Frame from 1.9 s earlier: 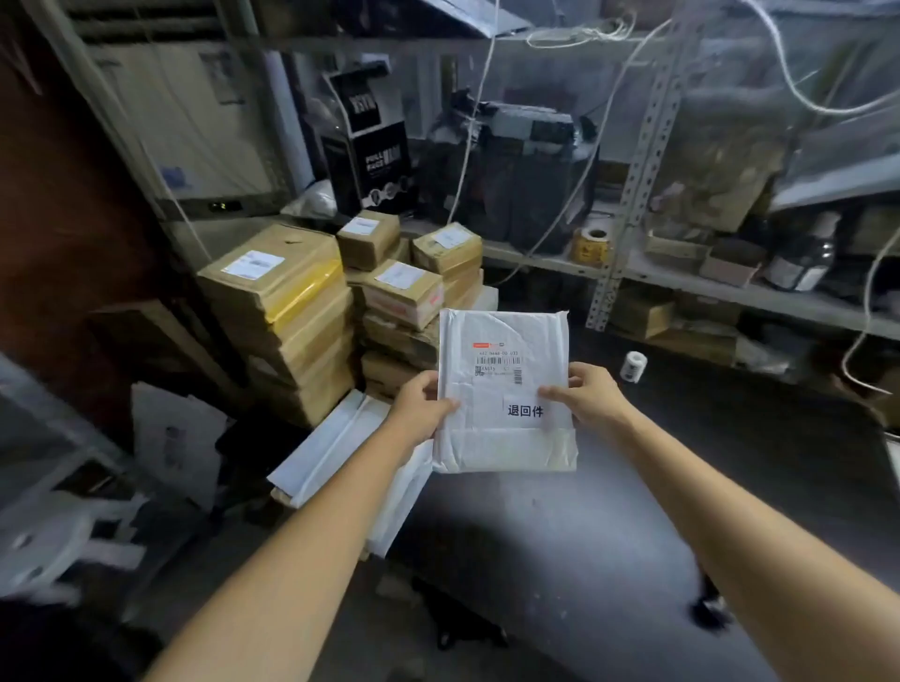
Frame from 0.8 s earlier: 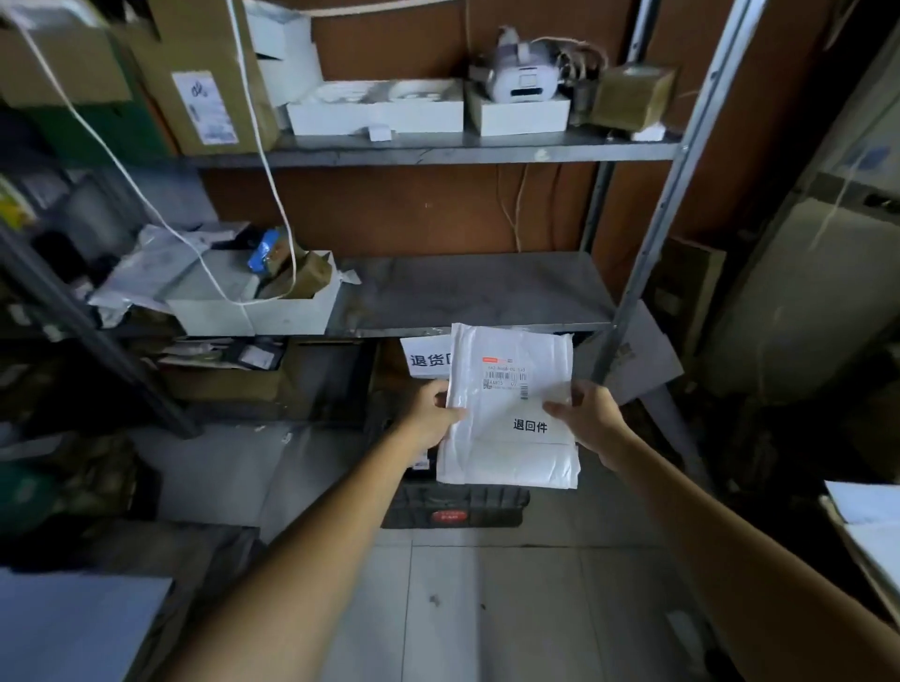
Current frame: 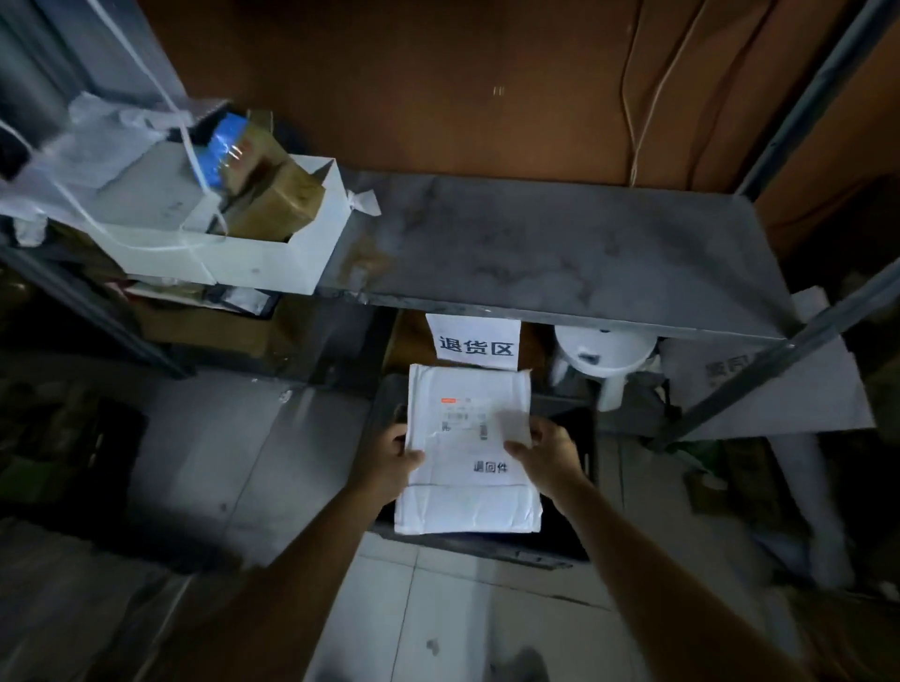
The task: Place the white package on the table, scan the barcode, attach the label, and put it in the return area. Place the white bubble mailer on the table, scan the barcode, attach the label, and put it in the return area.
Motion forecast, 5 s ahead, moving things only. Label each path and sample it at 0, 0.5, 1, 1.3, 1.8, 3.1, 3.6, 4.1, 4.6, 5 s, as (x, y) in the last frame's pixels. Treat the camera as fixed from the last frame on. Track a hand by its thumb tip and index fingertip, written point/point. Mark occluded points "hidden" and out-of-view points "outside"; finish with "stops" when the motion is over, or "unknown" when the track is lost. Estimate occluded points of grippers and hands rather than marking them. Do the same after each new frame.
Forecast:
white package with orange-marked shipping label: (468, 450) (438, 442) (439, 448) (439, 447) (441, 429) hidden hidden hidden hidden hidden
left hand: (425, 455)/(424, 436) (410, 445)/(407, 433) (413, 456)/(413, 444) (410, 448)/(407, 438) (448, 355)/(445, 344) unknown
right hand: (504, 443)/(518, 424) (461, 440)/(469, 434) (462, 448)/(467, 440) (466, 447)/(474, 447) (525, 364)/(539, 357) unknown

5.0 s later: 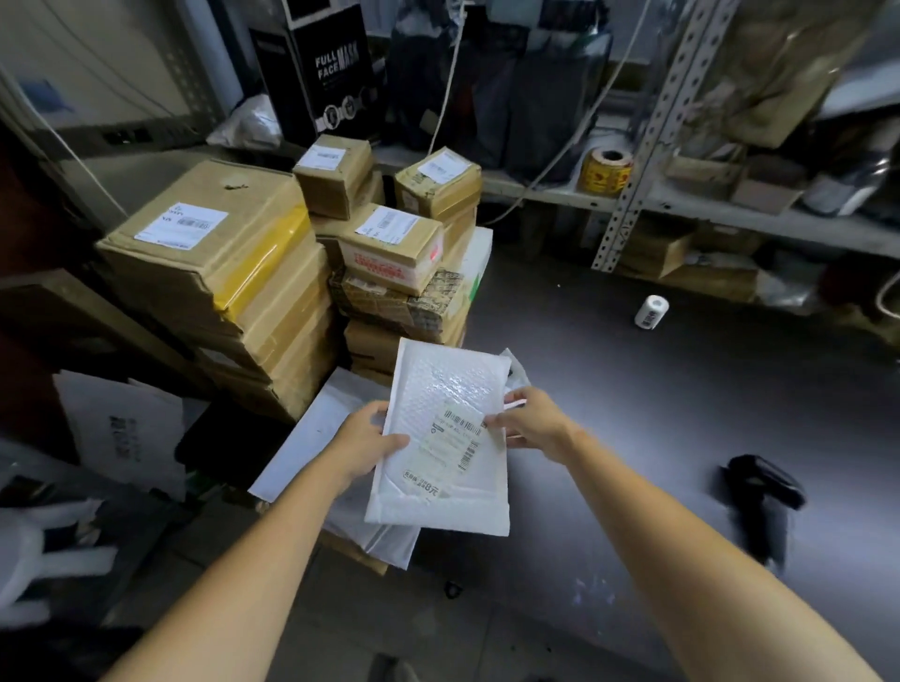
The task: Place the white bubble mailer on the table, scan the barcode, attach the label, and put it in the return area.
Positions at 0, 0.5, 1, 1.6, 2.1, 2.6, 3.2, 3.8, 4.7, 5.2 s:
white bubble mailer: (443, 437) (609, 420) (623, 426) (622, 427) (623, 427) (632, 427) stops
black handheld barcode scanner: (764, 503) (764, 503) (764, 503) (764, 503) (760, 508) (717, 445) (714, 435) (762, 492) (781, 495) (781, 495)
roll of return labels with loose backing strip: (516, 373) (516, 373) (516, 373) (516, 373) (516, 373) (516, 373) (516, 373) (516, 373) (521, 391) (501, 414)
left hand: (407, 434)/(397, 407) (571, 419)/(566, 385) (582, 417)/(582, 391) (587, 413)/(582, 399) (581, 422)/(577, 407) (593, 425)/(594, 412) (591, 428)/(598, 417) (586, 428)/(589, 414) (519, 389)/(529, 381) (491, 403)/(494, 382)
right hand: (484, 422)/(500, 405) (652, 407)/(668, 388) (665, 418)/(681, 402) (713, 404)/(714, 396) (757, 523)/(797, 525) (703, 447)/(719, 446) (706, 413)/(701, 424) (749, 481)/(756, 487) (693, 408)/(696, 404) (523, 405)/(522, 399)

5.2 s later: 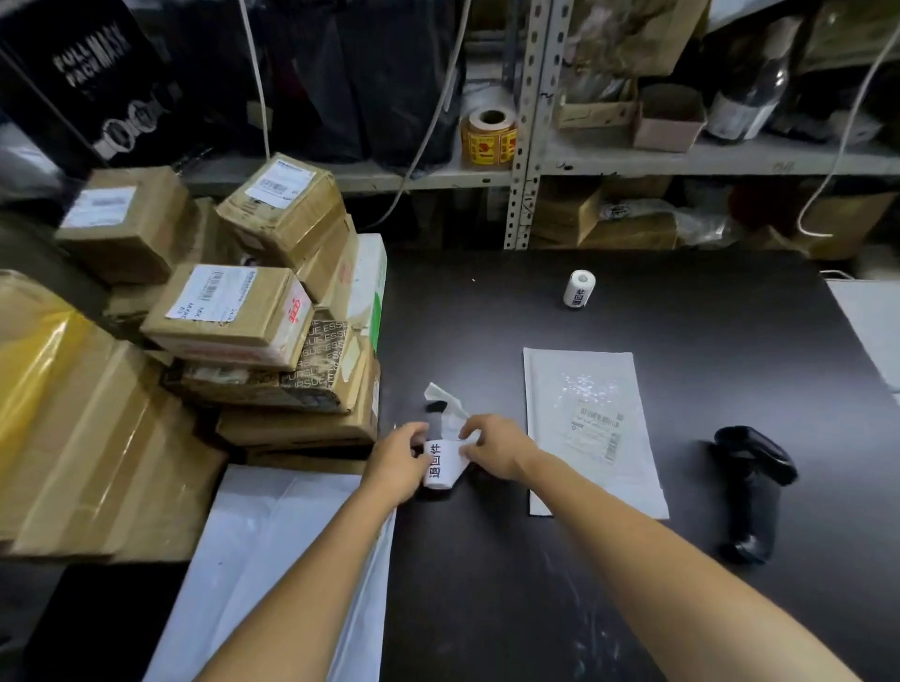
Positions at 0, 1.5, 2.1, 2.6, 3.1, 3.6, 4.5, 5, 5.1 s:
white bubble mailer: (591, 429) (591, 429) (591, 429) (591, 429) (588, 433) (590, 427) (578, 429) (558, 412) (529, 421)
roll of return labels with loose backing strip: (443, 460) (459, 436) (443, 430) (431, 439) stops
white return label sticker: (436, 460) (464, 423) (561, 401) (612, 425) (605, 476) (603, 469) (592, 471) (590, 465) (576, 480)
left hand: (428, 457)/(425, 427) (458, 428)/(455, 413) (430, 431)/(427, 411) (523, 439)/(514, 417) (542, 459)/(540, 446) (552, 454)/(541, 432) (539, 455)/(530, 426) (523, 470)/(505, 420) (494, 491)/(468, 432)
right hand: (464, 448)/(462, 438) (458, 417)/(460, 418) (560, 386)/(551, 384) (638, 407)/(641, 435) (613, 485)/(641, 483) (610, 478)/(628, 471) (624, 470)/(653, 461) (614, 420)/(620, 411) (588, 421)/(595, 408)

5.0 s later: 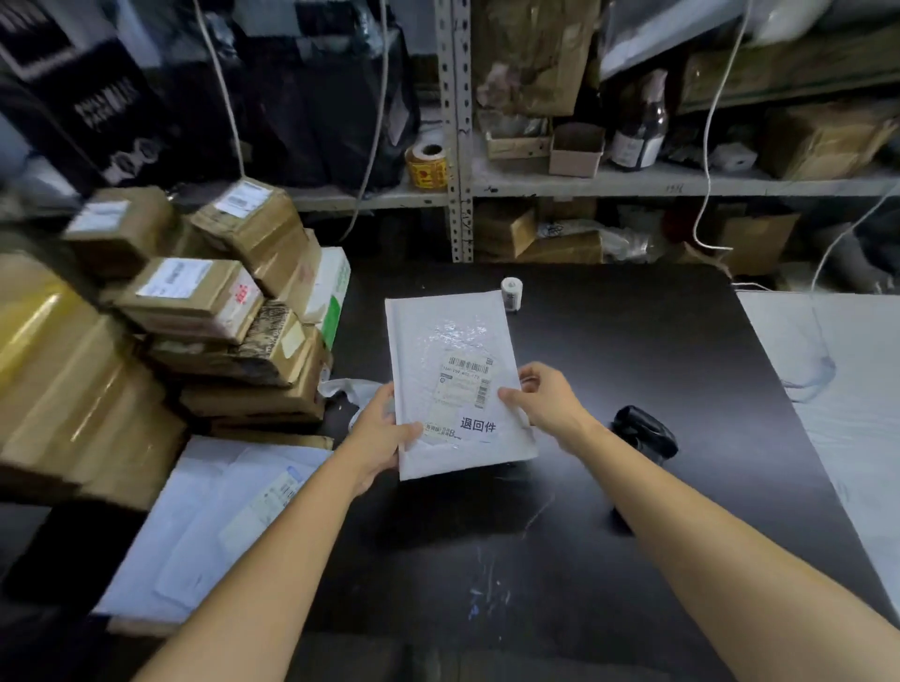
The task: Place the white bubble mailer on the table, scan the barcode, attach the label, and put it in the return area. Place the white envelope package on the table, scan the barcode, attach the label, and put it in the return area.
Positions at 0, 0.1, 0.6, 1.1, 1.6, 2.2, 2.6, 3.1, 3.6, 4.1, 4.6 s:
white bubble mailer: (457, 382) (419, 382) outside hidden outside outside outside outside outside outside hidden
white return label sticker: (478, 425) (449, 426) outside hidden outside outside outside outside outside hidden hidden
left hand: (422, 428)/(412, 388) (387, 437)/(370, 391) outside unknown
right hand: (502, 389)/(511, 383) (468, 382)/(477, 374) outside outside outside outside outside outside outside outside outside

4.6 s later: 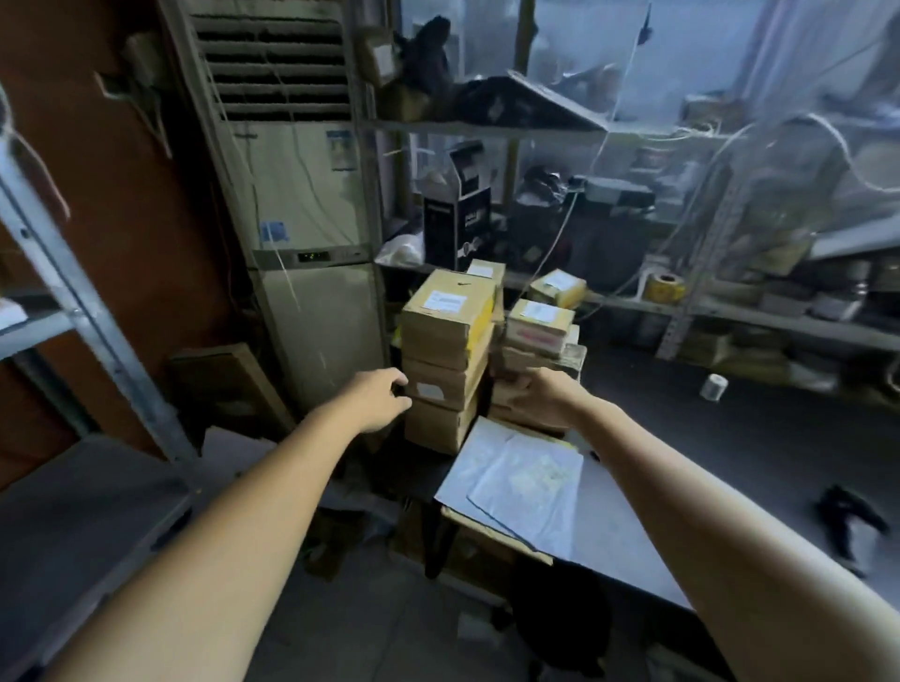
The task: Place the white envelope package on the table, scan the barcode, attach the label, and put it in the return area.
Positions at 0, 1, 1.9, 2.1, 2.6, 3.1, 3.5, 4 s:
white envelope with handwriting: (523, 485) (523, 485) (530, 511) (537, 505) (603, 452) (715, 467) (718, 479) (720, 473)
left hand: (411, 399)/(406, 382) (473, 463)/(465, 453) (501, 489)/(490, 472) (506, 487)/(505, 479) (571, 436)/(572, 422) (683, 447)/(679, 435) (688, 464)/(687, 457) (686, 458)/(683, 451)
right hand: (508, 403)/(514, 396) (563, 466)/(572, 450) (580, 482)/(580, 468) (582, 476)/(585, 461) (656, 429)/(652, 416) (784, 447)/(772, 433) (770, 456)/(757, 445) (779, 450)/(780, 446)

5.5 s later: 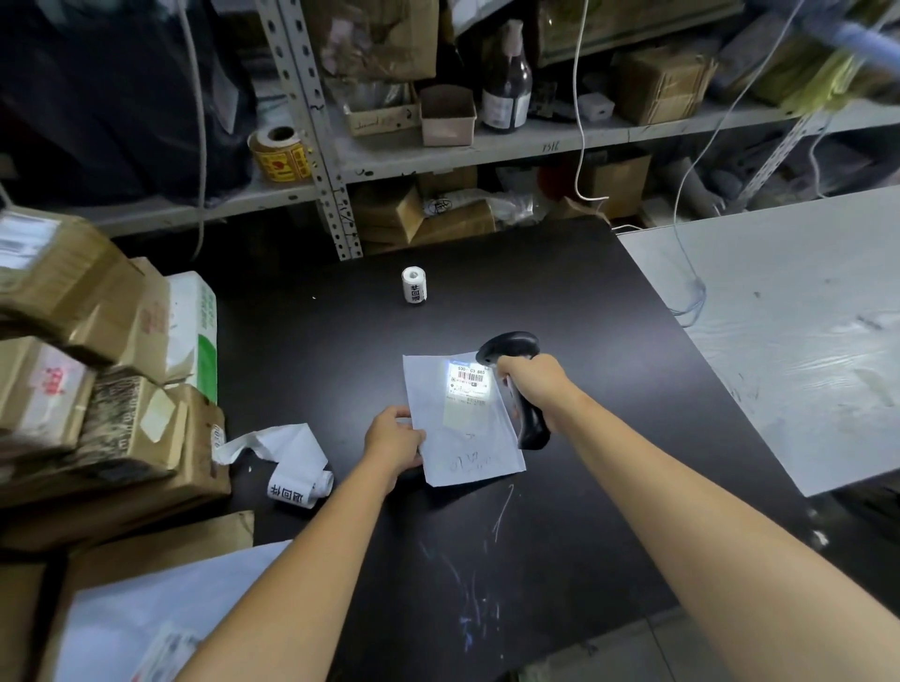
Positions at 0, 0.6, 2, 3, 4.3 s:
white envelope with handwriting: (463, 419) (456, 424) (454, 440) stops
black handheld barcode scanner: (517, 382) (544, 387) (568, 424) stops
roll of return labels with loose backing strip: (297, 478) (297, 478) (292, 480) (294, 455) (294, 474)
left hand: (419, 434)/(417, 415) (408, 441)/(408, 424) (265, 511)/(262, 494) (285, 464)/(276, 461) (284, 469)/(288, 455)
right hand: (501, 375)/(507, 382) (531, 383)/(538, 391) (317, 473)/(333, 477) (315, 439)/(324, 425) (308, 433)/(307, 439)

